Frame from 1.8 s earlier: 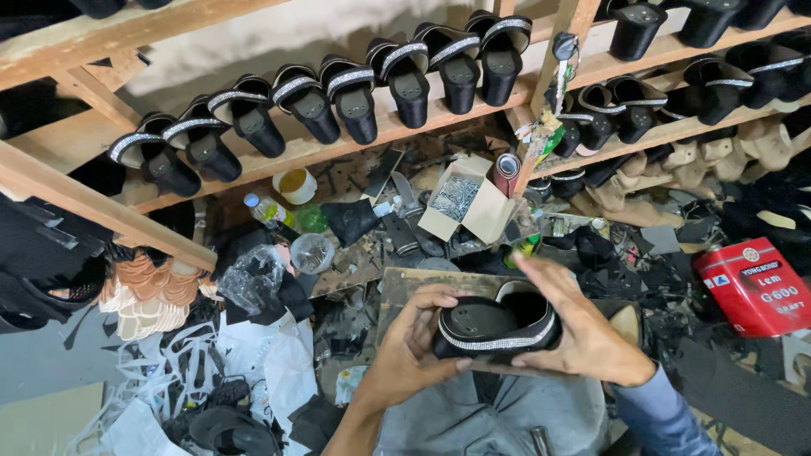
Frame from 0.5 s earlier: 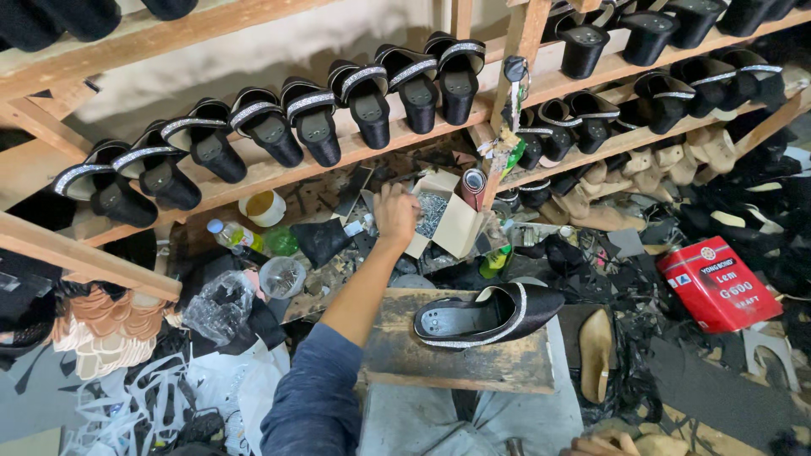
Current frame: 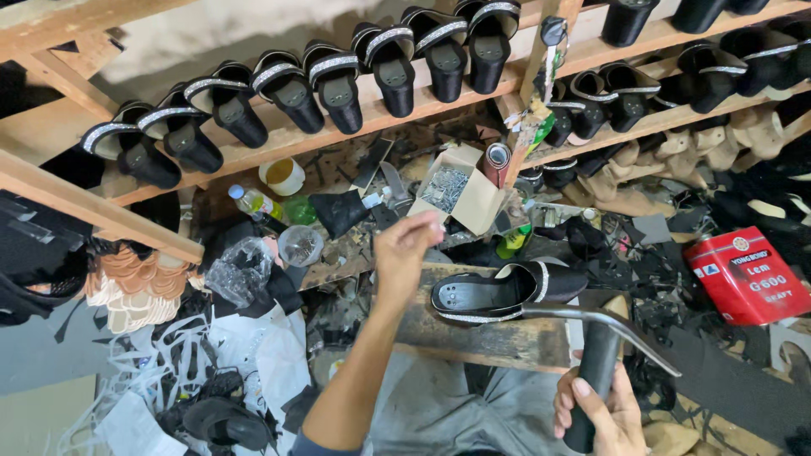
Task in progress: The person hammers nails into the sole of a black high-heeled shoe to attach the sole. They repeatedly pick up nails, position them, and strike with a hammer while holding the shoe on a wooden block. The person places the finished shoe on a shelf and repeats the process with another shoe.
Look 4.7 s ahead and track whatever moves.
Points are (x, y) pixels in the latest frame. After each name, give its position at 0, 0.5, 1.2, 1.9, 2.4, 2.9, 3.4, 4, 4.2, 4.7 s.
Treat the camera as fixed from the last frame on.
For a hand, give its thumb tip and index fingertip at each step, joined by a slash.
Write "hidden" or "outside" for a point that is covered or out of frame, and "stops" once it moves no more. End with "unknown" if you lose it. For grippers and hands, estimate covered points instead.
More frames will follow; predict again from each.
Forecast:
black high-heeled shoe with rhinestone trim: (507, 293) (501, 293) (502, 290) (496, 290) (504, 292) (486, 294) (499, 290) (504, 288) (492, 294) (497, 290)
cobbler's hammer with black handle: (598, 351) (554, 329) (478, 331) (476, 323) (476, 324) (490, 402) (559, 413) (440, 340) (493, 332) (560, 391)
left hand: (432, 227)/(433, 216) (436, 295)/(436, 286) (438, 302)/(430, 272) (454, 328)/(424, 271) (444, 318)/(423, 259) (453, 317)/(409, 255) (454, 317)/(409, 256) (451, 314)/(411, 255) (452, 316)/(413, 255) (452, 318)/(417, 258)
right hand: (576, 391)/(581, 360) (542, 359)/(552, 342) (487, 350)/(496, 331) (493, 346)/(503, 346) (490, 348)/(498, 343) (520, 389)/(504, 349) (540, 402)/(519, 369) (469, 357)/(483, 351) (505, 359)/(516, 348) (510, 361)/(509, 344)

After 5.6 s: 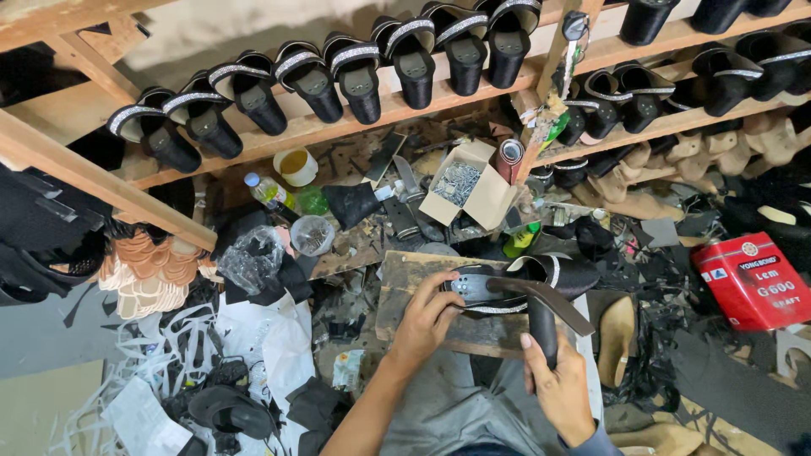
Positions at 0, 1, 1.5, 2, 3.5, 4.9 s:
cobbler's hammer with black handle: (541, 314) (555, 344) (567, 351) (563, 331) (541, 318) (523, 331)
left hand: (455, 309)/(457, 303) (457, 190)/(460, 188) (471, 174)/(475, 169) (469, 166)/(469, 169) (465, 292)/(466, 282) (470, 301)/(472, 276)
right hand: (527, 340)/(531, 353) (535, 369)/(535, 355) (545, 374)/(544, 364) (543, 358)/(538, 358) (525, 346)/(530, 360) (515, 357)/(521, 361)

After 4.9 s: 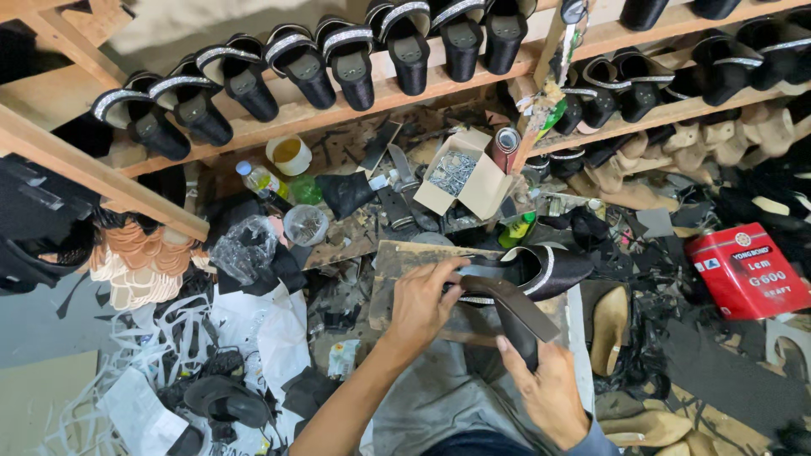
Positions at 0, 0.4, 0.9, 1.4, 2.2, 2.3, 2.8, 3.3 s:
black high-heeled shoe with rhinestone trim: (520, 274) (521, 275) (510, 275) (513, 275) (511, 274) (499, 277) (503, 274) (515, 273)
cobbler's hammer with black handle: (516, 319) (530, 321) (693, 353) (697, 353) (508, 303) (574, 312) (598, 347) (531, 307)
left hand: (463, 289)/(465, 264) (467, 297)/(457, 253) (464, 298)/(425, 239) (462, 297)/(427, 242) (461, 298)/(426, 243) (461, 298)/(425, 244) (463, 296)/(426, 244) (428, 265)/(441, 232)
right hand: (508, 345)/(514, 348) (513, 347)/(520, 349) (599, 367)/(585, 342) (593, 368)/(583, 359) (498, 333)/(504, 323) (540, 348)/(538, 327) (527, 353)/(525, 345) (514, 332)/(522, 308)

